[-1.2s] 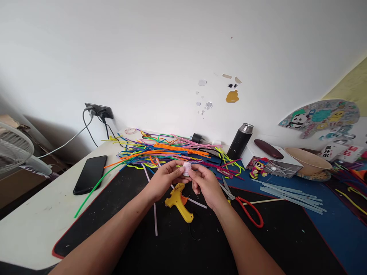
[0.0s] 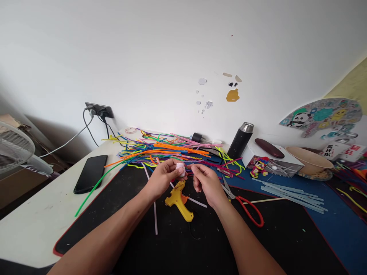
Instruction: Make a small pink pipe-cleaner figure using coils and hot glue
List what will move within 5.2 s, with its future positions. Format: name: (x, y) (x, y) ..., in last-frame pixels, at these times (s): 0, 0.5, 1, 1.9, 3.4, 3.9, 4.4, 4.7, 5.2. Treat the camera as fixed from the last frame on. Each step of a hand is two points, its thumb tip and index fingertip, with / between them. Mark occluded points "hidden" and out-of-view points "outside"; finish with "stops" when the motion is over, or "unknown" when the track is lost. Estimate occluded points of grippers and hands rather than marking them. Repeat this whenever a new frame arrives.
left hand: (187, 169)/(183, 169) (190, 172)/(185, 167) (193, 178)/(187, 168) (188, 178)/(190, 167) (185, 168)/(184, 165) (183, 164)/(183, 162) (184, 164)/(184, 164) (184, 164)/(184, 164) (186, 167)/(187, 167)
right hand: (192, 165)/(189, 169) (190, 167)/(187, 171) (189, 168)/(187, 173) (187, 169)/(188, 175) (189, 169)/(186, 168) (191, 166)/(186, 167) (186, 171)/(184, 168) (189, 167)/(185, 168) (190, 168)/(187, 169)

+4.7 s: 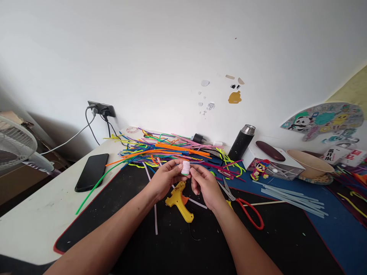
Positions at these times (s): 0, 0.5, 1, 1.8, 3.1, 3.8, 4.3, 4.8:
pink coiled pipe-cleaner figure: (186, 167) (186, 171) (186, 173) (189, 174) (186, 168) (175, 155) (169, 151) (173, 155)
left hand: (186, 165)/(186, 165) (187, 167)/(188, 168) (192, 174)/(191, 167) (189, 172)/(191, 167) (186, 167)/(187, 164) (174, 157)/(175, 153) (167, 152)/(167, 149) (173, 155)/(172, 153)
right hand: (191, 168)/(186, 168) (191, 169)/(189, 170) (193, 167)/(190, 171) (192, 168)/(190, 170) (192, 168)/(189, 169) (200, 162)/(197, 165) (181, 171)/(180, 174) (186, 165)/(187, 169)

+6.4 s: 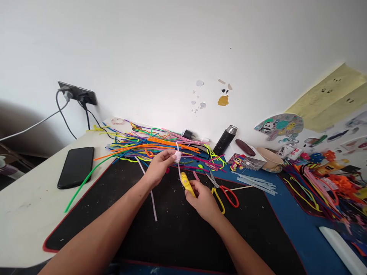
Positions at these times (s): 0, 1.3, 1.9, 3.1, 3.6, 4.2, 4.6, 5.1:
pink coiled pipe-cleaner figure: (177, 157) (169, 147) (185, 160) (186, 155) (154, 142) (144, 156) (165, 145) (176, 146)
yellow hot glue gun: (187, 184) (196, 158) (203, 153) stops
pale pink pipe cleaner: (179, 170) (182, 173) (184, 176) (185, 169) (146, 172) (140, 176) (143, 196) (143, 196)
left hand: (179, 155)/(178, 153) (168, 146)/(166, 144) (187, 158)/(185, 158) (187, 151)/(184, 153) (157, 140)/(153, 140) (151, 156)/(144, 153) (169, 145)/(165, 143) (178, 144)/(175, 144)
right hand: (186, 192)/(185, 187) (196, 161)/(193, 162) (202, 154)/(197, 156) (207, 153)/(202, 157) (207, 153)/(201, 157) (206, 154)/(201, 157) (206, 152)/(200, 156) (208, 153)/(198, 155)

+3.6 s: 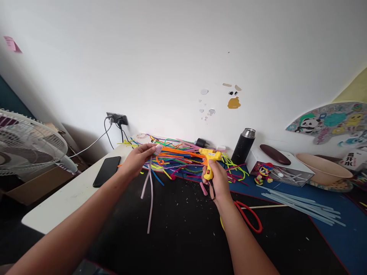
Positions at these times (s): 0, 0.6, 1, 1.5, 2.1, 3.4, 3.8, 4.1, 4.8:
pink coiled pipe-cleaner figure: (157, 149) (150, 161) (167, 151) (177, 152) (174, 160) stops
yellow hot glue gun: (209, 160) (209, 160) (208, 158) (208, 159) (200, 164) (194, 170) stops
pale pink pipe cleaner: (147, 176) (145, 179) (142, 198) stops
left hand: (158, 147)/(159, 147) (155, 161)/(152, 159) (168, 151)/(168, 149) (176, 150)/(177, 150) (174, 161)/(176, 160) (172, 161)/(174, 158) stops
right hand: (210, 159)/(206, 164) (209, 159)/(206, 164) (209, 158)/(205, 163) (210, 158)/(202, 162) (198, 162)/(192, 169) (188, 168)/(188, 183) stops

